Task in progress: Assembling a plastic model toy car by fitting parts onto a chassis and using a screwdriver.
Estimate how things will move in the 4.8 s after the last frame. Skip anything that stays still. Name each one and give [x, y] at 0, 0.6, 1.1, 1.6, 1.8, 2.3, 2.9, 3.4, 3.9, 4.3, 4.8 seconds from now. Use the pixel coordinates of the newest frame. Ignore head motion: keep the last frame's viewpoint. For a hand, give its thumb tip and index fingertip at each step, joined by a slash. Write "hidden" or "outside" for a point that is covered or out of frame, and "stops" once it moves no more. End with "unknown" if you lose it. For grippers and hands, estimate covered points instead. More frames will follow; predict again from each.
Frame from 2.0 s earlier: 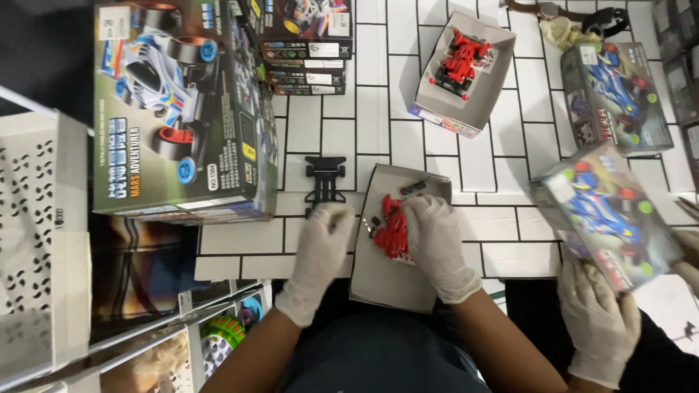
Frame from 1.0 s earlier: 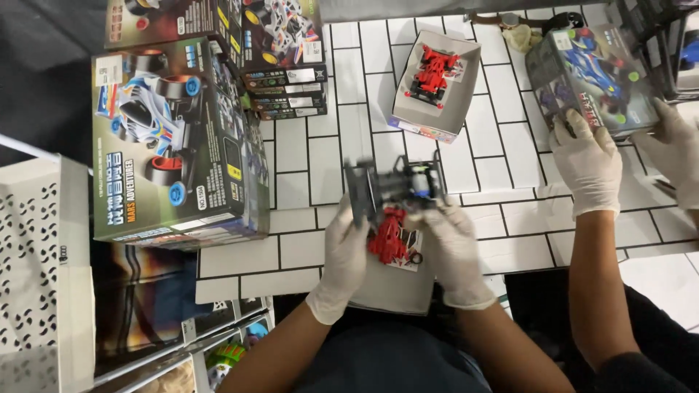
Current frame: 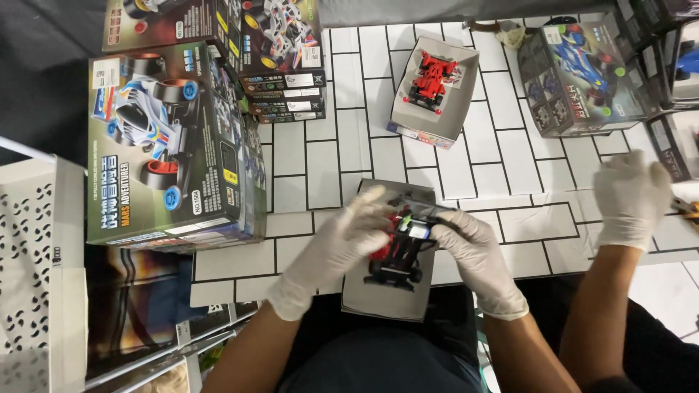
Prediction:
black toy car chassis: [402, 247] [349, 229] [320, 230] [314, 222] stops
metal axle with black wheel: [446, 222] [446, 213] [419, 231] [390, 222] [395, 249] [352, 220] [377, 230] [395, 238] stops
left hand: [389, 245]/[385, 192] [361, 209]/[361, 197] [327, 213]/[307, 206] [394, 225]/[401, 215] [404, 262]/[408, 237] [371, 230]/[366, 210] [404, 256]/[407, 245] [395, 241]/[412, 247] [386, 247]/[410, 245] [377, 232]/[399, 225] [361, 251]/[375, 249]
right hand: [429, 228]/[426, 216] [449, 221]/[445, 214] [408, 240]/[408, 218] [403, 239]/[411, 202] [402, 255]/[386, 259] [424, 238]/[419, 234] [389, 260]/[385, 242] [409, 257]/[406, 246] [400, 261]/[398, 249] [389, 248]/[387, 241] [410, 239]/[406, 215]

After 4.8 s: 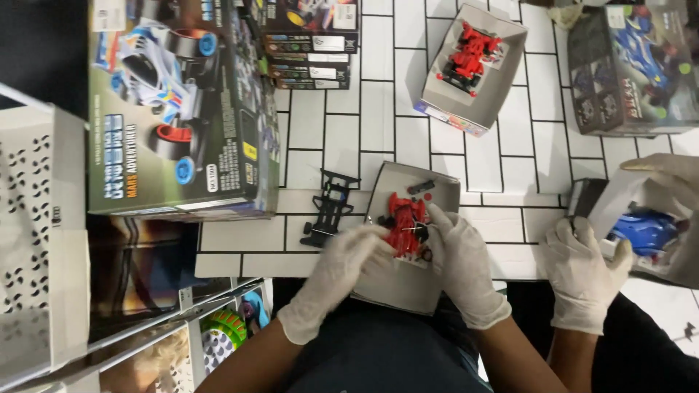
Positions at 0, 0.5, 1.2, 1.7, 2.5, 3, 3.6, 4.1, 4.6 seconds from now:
black toy car chassis: [331, 207] [334, 196] [388, 239] [393, 226] [416, 211] [407, 207] [327, 202] [323, 210] [323, 210]
small silver and blue motor: hidden hidden [397, 232] [396, 225] hidden hidden hidden [393, 230] [370, 224]
left hand: [383, 243]/[397, 241] [342, 213]/[318, 187] [389, 263]/[386, 215] [389, 254]/[388, 207] [396, 223]/[406, 195] [390, 219]/[396, 196] [322, 205]/[313, 190] [414, 235]/[410, 218] [383, 223]/[377, 215]
right hand: [430, 231]/[428, 205] [398, 239]/[399, 244] [404, 223]/[404, 217] [426, 220]/[429, 215] [408, 213]/[416, 209] [418, 208]/[422, 207] [444, 217]/[442, 206] [427, 226]/[423, 215] [443, 233]/[446, 231]

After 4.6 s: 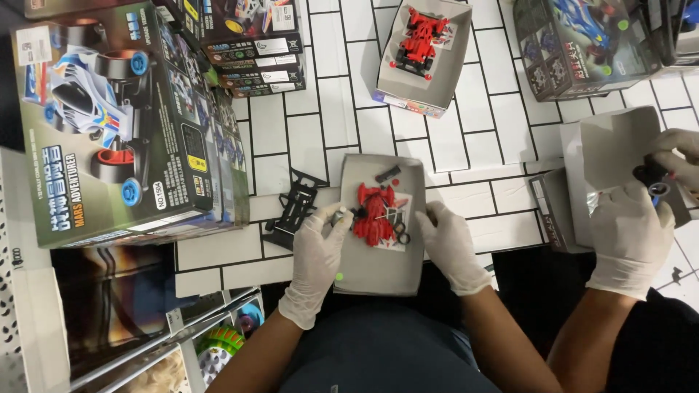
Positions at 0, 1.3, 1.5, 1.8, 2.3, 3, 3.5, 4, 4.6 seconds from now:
cardboard tray with red car shell and loose parts: [380, 224] [368, 206] stops
small silver and blue motor: [337, 217] [352, 227] [371, 237] [374, 245] [324, 212] [324, 222] [403, 231] [404, 224] [384, 223]
left hand: [350, 214]/[344, 208] [371, 223]/[370, 214] [386, 233]/[389, 228] [386, 241]/[391, 231] [324, 217]/[335, 214] [326, 222]/[335, 220] [415, 227]/[419, 225] [418, 220]/[422, 215] [394, 216]/[401, 212]
right hand: [414, 217]/[418, 214] [460, 202]/[446, 213] [391, 254]/[400, 280] [430, 214]/[422, 248] [411, 225]/[420, 244] [352, 237]/[355, 221] [482, 205]/[480, 215] [451, 235]/[450, 239] [419, 218]/[421, 232]

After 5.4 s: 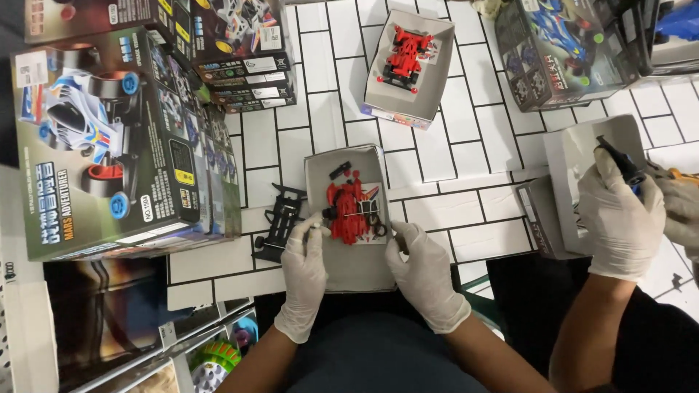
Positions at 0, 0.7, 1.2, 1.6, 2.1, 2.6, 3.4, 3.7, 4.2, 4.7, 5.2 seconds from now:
cardboard tray with red car shell and loose parts: [351, 219] [362, 217] [358, 214] [361, 212] [361, 212] [361, 212] [397, 157] [380, 157] [370, 156] stops
small silver and blue motor: [312, 229] [321, 267] [339, 252] [367, 245] [370, 255] [373, 265] [276, 221] [285, 231] [289, 242] [303, 244] [279, 254]
left hand: [315, 232]/[323, 223] [323, 268]/[333, 260] [348, 256]/[355, 247] [385, 249]/[383, 221] [381, 260]/[378, 241] [380, 266]/[376, 262] [274, 227]/[292, 227] [284, 236]/[299, 237] [287, 246]/[303, 248] [302, 244]/[316, 245] [278, 255]/[291, 252]
right hand: [395, 241]/[394, 225] [406, 236]/[413, 245] [394, 234]/[410, 219] [376, 248]/[370, 234] [379, 252]/[384, 252] [377, 254]/[388, 271] [434, 184]/[440, 184] [422, 172]/[429, 172] [510, 233]/[488, 242] [601, 211]/[600, 201] [478, 280]/[477, 276]

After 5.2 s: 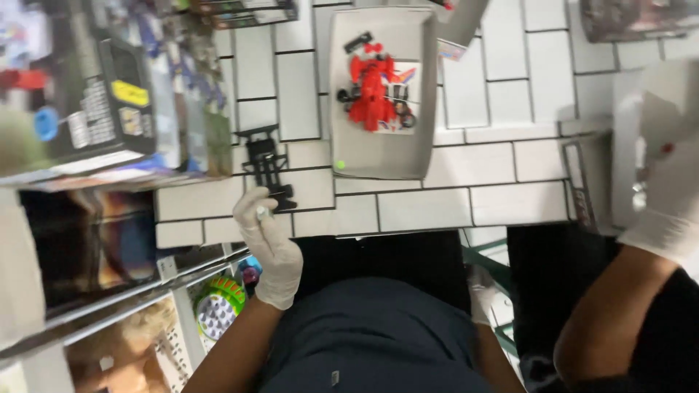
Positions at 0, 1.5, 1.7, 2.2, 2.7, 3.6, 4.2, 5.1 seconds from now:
cardboard tray with red car shell and loose parts: [382, 94] [347, 165] stops
cardboard tray with assembled red car: [460, 22] [460, 22] [460, 22] outside outside outside stops
small silver and blue motor: [262, 212] [306, 214] [312, 205] [312, 207] [308, 209] [341, 221] hidden hidden
left hand: [260, 214]/[276, 211] [305, 219]/[322, 213] [309, 210]/[326, 211] [310, 209]/[324, 210] [306, 211]/[323, 208] [359, 231]/[347, 209] [368, 255]/[348, 254] [374, 312]/[360, 307]
right hand: [494, 249]/[493, 245] [401, 194]/[412, 165] [429, 107]/[443, 74] [497, 5]/[497, 2] [452, 49]/[462, 31] [361, 224]/[361, 206] [350, 247]/[370, 264] [363, 290]/[366, 319]

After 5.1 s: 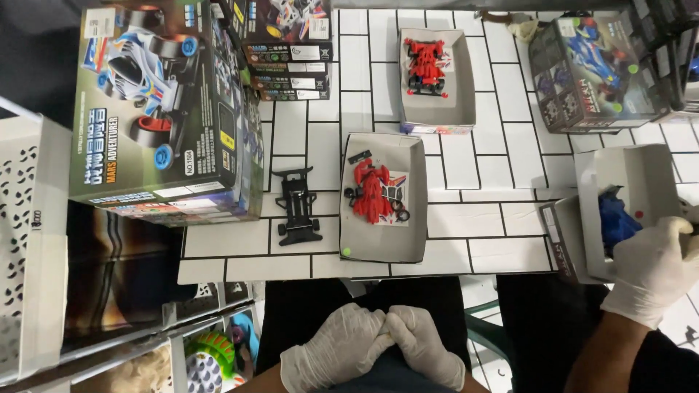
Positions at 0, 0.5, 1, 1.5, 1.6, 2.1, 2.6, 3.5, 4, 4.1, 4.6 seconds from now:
small silver and blue motor: hidden hidden hidden hidden hidden [401, 272] [398, 258] [424, 277] [432, 285] [430, 285] [424, 282]
left hand: [398, 336]/[382, 333] [404, 337]/[391, 351] [401, 334]/[383, 337] [403, 322]/[388, 338] [407, 307]/[404, 308] [396, 282]/[419, 294] [402, 266]/[409, 264] [430, 273]/[424, 266] [431, 291]/[427, 271] [428, 290]/[425, 271] [421, 286]/[419, 270]
right hand: [388, 314]/[388, 346] [394, 318]/[408, 338] [396, 311]/[408, 333] [400, 301]/[413, 322] [405, 289]/[421, 304] [411, 275]/[398, 251] [405, 255]/[399, 244] [435, 275]/[430, 258] [442, 290]/[450, 280] [438, 296]/[447, 273] [424, 293]/[434, 270]

